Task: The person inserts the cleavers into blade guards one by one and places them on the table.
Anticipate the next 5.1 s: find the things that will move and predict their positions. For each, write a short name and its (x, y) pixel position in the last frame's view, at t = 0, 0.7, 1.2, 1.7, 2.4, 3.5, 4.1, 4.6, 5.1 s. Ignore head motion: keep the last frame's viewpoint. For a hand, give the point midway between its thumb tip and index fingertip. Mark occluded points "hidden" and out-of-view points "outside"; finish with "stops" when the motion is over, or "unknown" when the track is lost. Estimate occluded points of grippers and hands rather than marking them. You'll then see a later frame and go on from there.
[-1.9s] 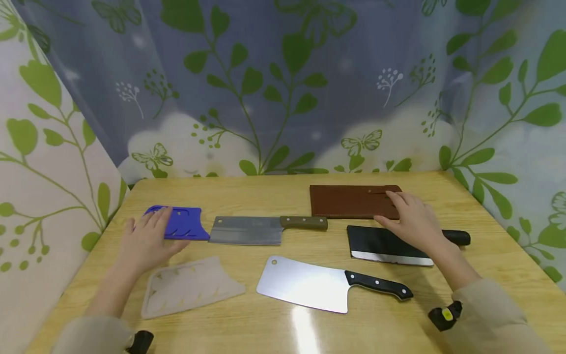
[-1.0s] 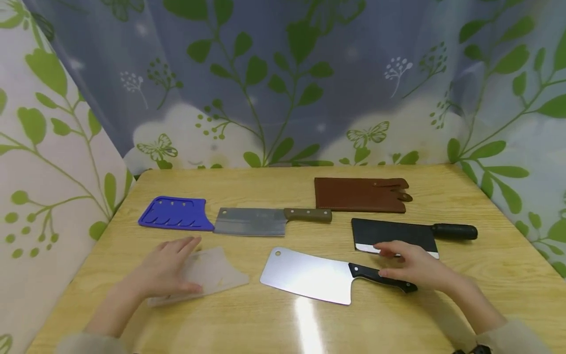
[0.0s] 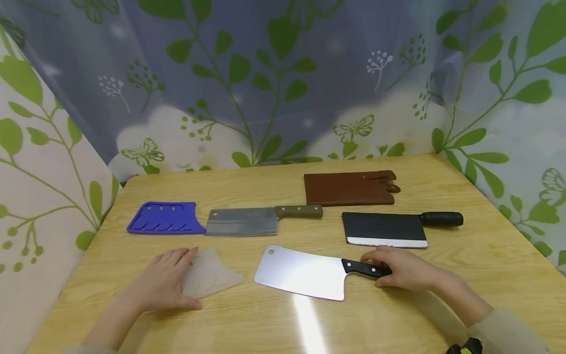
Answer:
silver cleaver with black riveted handle: (319, 273) (321, 271) (324, 255) (321, 247) (317, 242) stops
translucent white blade guard: (186, 279) (188, 281) (188, 278) (195, 270) (210, 265) (217, 264) (219, 263) stops
left hand: (205, 270) (206, 271) (207, 271) (212, 263) (227, 259) (234, 258) stops
right hand: (362, 267) (364, 262) (368, 250) (366, 243) (362, 241) stops

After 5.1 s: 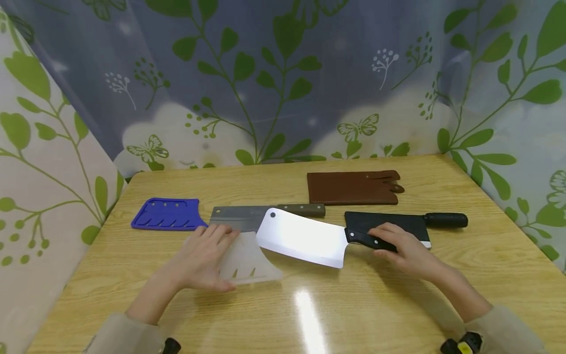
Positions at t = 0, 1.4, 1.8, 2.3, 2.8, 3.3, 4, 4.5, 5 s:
silver cleaver with black riveted handle: (321, 240) (322, 251) (319, 257) (317, 256) (319, 253) (315, 256) (317, 254) (325, 258) (327, 261)
translucent white blade guard: (224, 259) (225, 255) (229, 258) (227, 259) (227, 256) (237, 258) (240, 256) (245, 261) (247, 265)
left hand: (240, 254) (241, 251) (245, 255) (243, 253) (244, 252) (253, 254) (251, 251) (239, 256) (238, 257)

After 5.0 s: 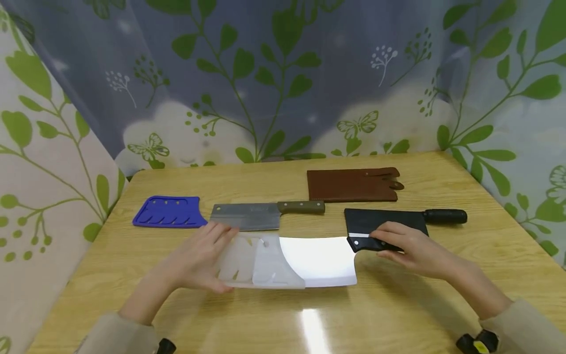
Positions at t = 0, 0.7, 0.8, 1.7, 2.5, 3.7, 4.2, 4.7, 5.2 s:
silver cleaver with black riveted handle: (325, 258) (315, 258) (314, 258) (300, 255) (287, 256) (231, 266) (228, 270) stops
translucent white blade guard: (247, 262) (265, 262) (265, 261) (272, 259) (261, 260) (203, 271) (201, 275) stops
left hand: (238, 254) (255, 256) (256, 256) (266, 254) (255, 254) (199, 263) (198, 271) (197, 269) (190, 238)
right hand: (368, 241) (358, 244) (358, 244) (341, 240) (329, 240) (276, 249) (273, 252) (279, 250) (289, 232)

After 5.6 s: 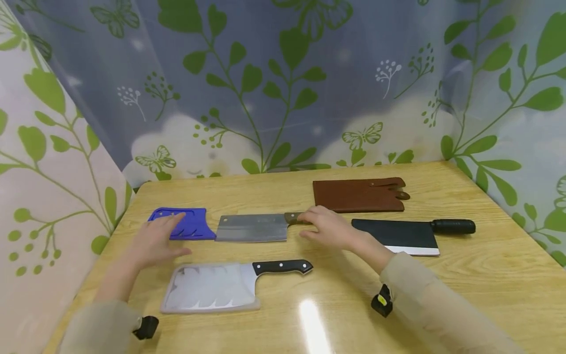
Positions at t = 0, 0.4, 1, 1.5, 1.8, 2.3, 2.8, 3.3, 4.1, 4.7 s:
steel cleaver with wooden handle: (268, 226) (268, 226) (269, 228) (270, 228) (270, 229) (275, 230) (293, 221) (309, 213) stops
blue plastic blade guard: (177, 224) (177, 224) (180, 226) (182, 229) (181, 232) (177, 239) (175, 233) (194, 229) (221, 232) (224, 232)
left hand: (194, 229) (195, 220) (200, 221) (200, 224) (199, 227) (194, 231) (197, 222) (216, 221) (240, 228) (244, 228)
right hand: (298, 225) (297, 216) (295, 220) (295, 219) (294, 220) (299, 219) (317, 211) (333, 206) stops

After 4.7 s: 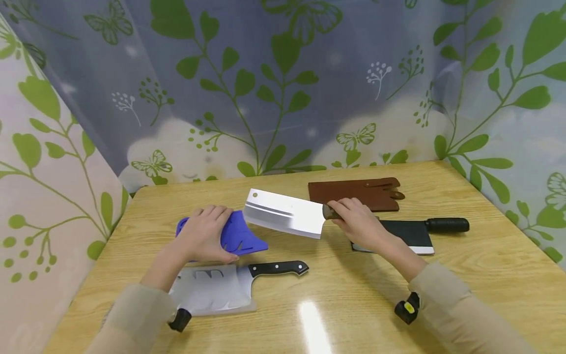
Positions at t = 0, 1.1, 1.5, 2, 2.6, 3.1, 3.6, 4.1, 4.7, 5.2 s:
steel cleaver with wooden handle: (303, 215) (307, 227) (307, 231) (304, 234) (300, 235) (297, 235) (296, 236) (294, 237) (300, 242) (298, 242)
blue plastic blade guard: (218, 234) (216, 236) (217, 237) (217, 238) (222, 239) (226, 239) (225, 238) (223, 242) (231, 249) (239, 248)
left hand: (238, 230) (237, 230) (239, 233) (239, 234) (244, 235) (247, 235) (246, 235) (244, 238) (251, 243) (259, 243)
right hand: (328, 211) (330, 219) (331, 222) (328, 223) (325, 223) (321, 224) (325, 225) stops

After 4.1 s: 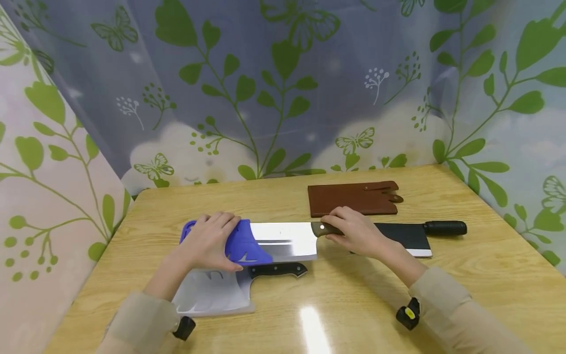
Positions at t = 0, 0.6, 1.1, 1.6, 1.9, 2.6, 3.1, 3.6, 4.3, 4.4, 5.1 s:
steel cleaver with wooden handle: (293, 239) (300, 244) (298, 244) (292, 244) (288, 244) (282, 244) (273, 240) (268, 228) (242, 225) stops
blue plastic blade guard: (223, 243) (231, 250) (239, 249) (247, 249) (253, 248) (256, 247) (246, 244) (242, 234) (217, 228) (216, 229) (219, 233)
left hand: (244, 239) (251, 244) (259, 244) (266, 243) (271, 242) (275, 241) (265, 238) (245, 230) (224, 223) (223, 225) (224, 229)
right hand: (323, 228) (327, 230) (326, 230) (320, 230) (316, 230) (309, 230) (300, 226) (296, 216) (272, 215) (270, 216) (272, 220)

